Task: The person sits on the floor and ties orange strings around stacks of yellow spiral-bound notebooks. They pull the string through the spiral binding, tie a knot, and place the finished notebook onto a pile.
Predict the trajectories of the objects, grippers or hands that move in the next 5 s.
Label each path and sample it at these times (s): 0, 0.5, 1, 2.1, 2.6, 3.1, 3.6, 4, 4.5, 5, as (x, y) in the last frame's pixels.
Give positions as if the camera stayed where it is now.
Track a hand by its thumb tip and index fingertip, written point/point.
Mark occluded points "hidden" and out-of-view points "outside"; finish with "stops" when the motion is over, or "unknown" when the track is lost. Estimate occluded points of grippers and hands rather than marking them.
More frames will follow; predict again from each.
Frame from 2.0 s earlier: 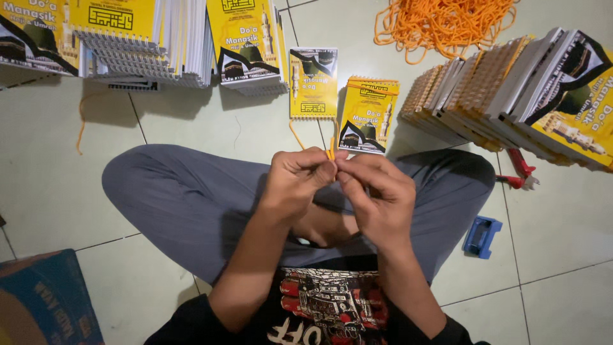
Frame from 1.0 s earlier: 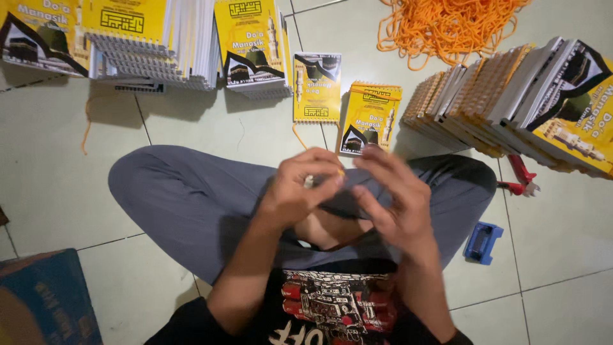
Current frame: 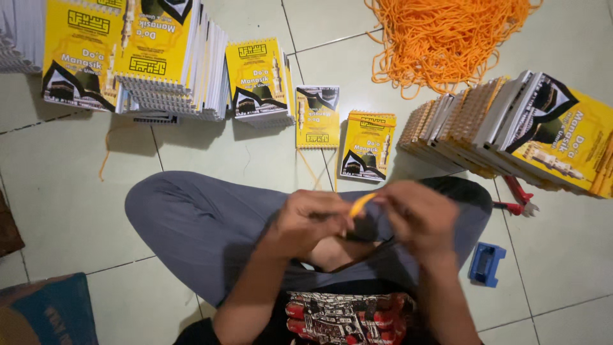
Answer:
orange string: (356, 206) (333, 181) (345, 202) (345, 188) (346, 187) (342, 197) (352, 202) (360, 210) (352, 203) (376, 195)
left hand: (351, 221)/(357, 215) (360, 211)/(364, 206) (361, 202)/(356, 195) (341, 187)/(345, 188) (344, 190)/(349, 188) (349, 204)/(351, 194) (349, 207)/(362, 195) (355, 212)/(364, 210) (362, 212)/(359, 191) (359, 205)/(358, 211)
right hand: (380, 204)/(379, 198) (360, 201)/(356, 197) (361, 196)/(360, 195) (343, 193)/(345, 189) (347, 193)/(352, 187) (353, 198)/(362, 192) (367, 203)/(379, 200) (363, 206)/(382, 214) (366, 200)/(391, 215) (357, 195)/(353, 205)

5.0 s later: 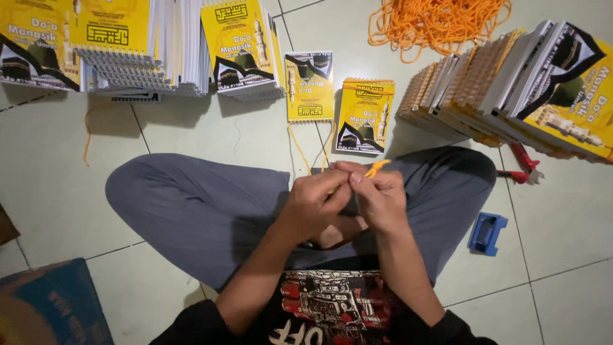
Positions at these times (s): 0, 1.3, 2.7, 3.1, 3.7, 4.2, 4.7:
yellow spiral notebook: (310, 86) (317, 135) (218, 98) (181, 63) (406, 163) (410, 221) (414, 219)
orange string: (369, 172) hidden hidden (316, 117) (444, 155) (432, 213) (444, 221)
left hand: (351, 183)/(350, 189) (325, 167)/(332, 142) (216, 106)/(206, 106) (157, 132)/(127, 96) (436, 160)/(424, 166) (429, 261)/(431, 227) (437, 220)/(441, 219)

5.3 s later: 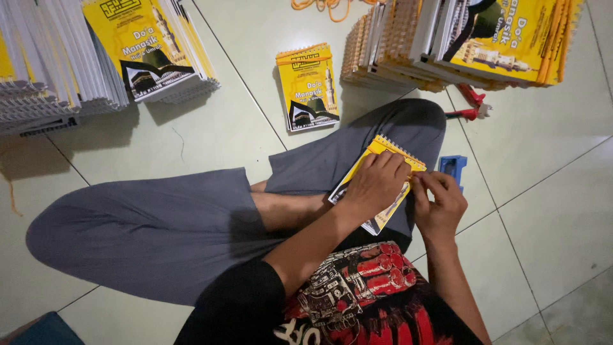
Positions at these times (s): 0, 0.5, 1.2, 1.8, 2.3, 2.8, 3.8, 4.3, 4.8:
yellow spiral notebook: (378, 184) (379, 181) (306, 96) (308, 87) (309, 86) (306, 88) (306, 77) stops
orange string: (410, 172) (388, 165) (303, 70) (307, 68) (309, 58) (306, 63) (305, 53) stops
orange string: hidden hidden hidden hidden hidden hidden (260, 235) (228, 229) (240, 207)
left hand: (409, 172)/(403, 172) (390, 164)/(359, 138) (301, 86)/(267, 75) (304, 71)/(279, 60) (284, 25)/(268, 22) (274, 15)/(278, 8) (105, 311)/(81, 295) outside outside
right hand: (415, 175)/(416, 172) (410, 171)/(429, 161) (411, 157)/(420, 157) (313, 98)/(329, 69) (317, 91)/(333, 88) (313, 95)/(331, 94) (317, 219)/(335, 219) (484, 216)/(497, 223) (452, 218)/(461, 219)

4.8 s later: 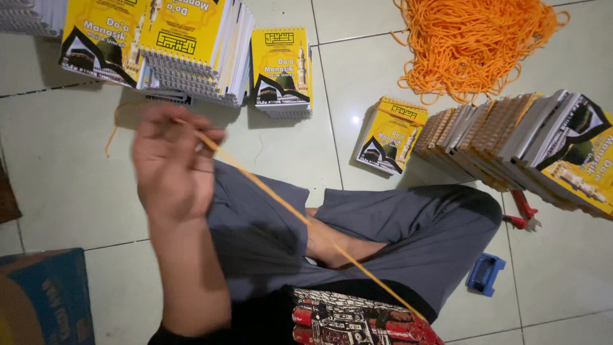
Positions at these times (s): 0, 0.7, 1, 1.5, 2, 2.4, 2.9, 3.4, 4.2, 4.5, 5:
yellow spiral notebook: (282, 67) (282, 67) (278, 67) (294, 107) (352, 216) (329, 198) (334, 213) (332, 214) (342, 216) (338, 215) (343, 211)
orange string: (302, 218) (378, 240) (379, 240) (378, 240) (452, 322) (372, 241) (359, 237) (353, 227) (363, 230) (363, 231) (389, 268)
left hand: (194, 130)/(185, 116) (352, 239)/(367, 197) (289, 111)/(297, 62) (287, 133)/(300, 113) (338, 224)/(314, 174) (319, 172)/(328, 158) (320, 190)/(333, 168) (318, 194)/(333, 171) (326, 199)/(339, 175) (330, 198)/(341, 175) (340, 198)/(345, 173)
right hand: (479, 314)/(487, 319) (382, 223)/(377, 227) (405, 225)/(405, 220) (398, 204)/(380, 195) (374, 199)/(367, 188) (406, 179)/(403, 160) (382, 173)/(387, 167) (364, 171)/(368, 168) (363, 191)/(364, 193) (357, 186)/(353, 182) (330, 221)/(353, 164)

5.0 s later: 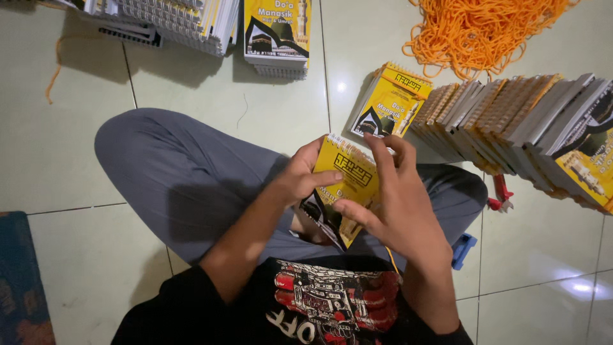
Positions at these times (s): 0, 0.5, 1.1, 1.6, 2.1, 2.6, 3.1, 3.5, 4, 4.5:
yellow spiral notebook: (343, 190) (345, 185) (345, 185) (346, 185) (345, 182) (347, 181) (348, 181) (348, 182) (347, 182) (358, 175)
orange string: (389, 252) (375, 224) (376, 227) (376, 222) (378, 222) (378, 219) (378, 220) (379, 220) (377, 207) (379, 214)
left hand: (342, 175)/(348, 148) (343, 175)/(345, 151) (340, 176)/(343, 152) (341, 179)/(345, 156) (344, 178)/(346, 158) (346, 179)/(346, 159) (348, 180)/(348, 163) (346, 181)/(348, 162) (345, 179)/(348, 160) (341, 148)/(364, 133)
right hand: (335, 203)/(366, 140) (393, 181)/(394, 162) (402, 177)/(399, 162) (400, 181)/(408, 163) (388, 186)/(396, 147) (402, 176)/(414, 168) (401, 169)/(403, 169) (402, 174)/(403, 168) (389, 187)/(402, 150) (387, 181)/(383, 170)

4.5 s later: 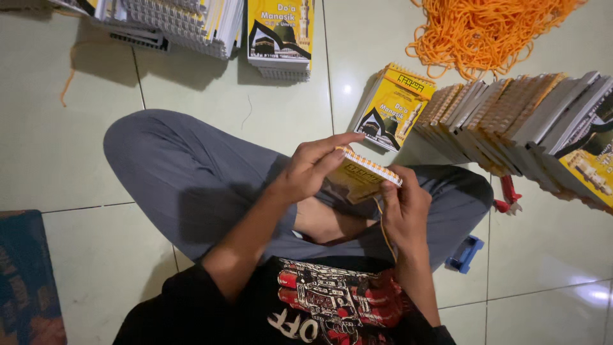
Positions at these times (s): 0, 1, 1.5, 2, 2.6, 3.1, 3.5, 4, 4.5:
yellow spiral notebook: (362, 175) (334, 153) (318, 139) stops
orange string: (380, 213) (387, 218) (391, 220) (389, 216) (373, 178) (376, 165) (372, 161) (376, 165) (343, 170)
right hand: (389, 179)/(385, 169) (355, 176)/(358, 146) (390, 224)/(386, 236) (428, 233)/(418, 236) (384, 199)/(390, 190) (379, 178)/(383, 171) (385, 185)/(382, 178) (392, 190)/(396, 178) (368, 220)/(363, 209)

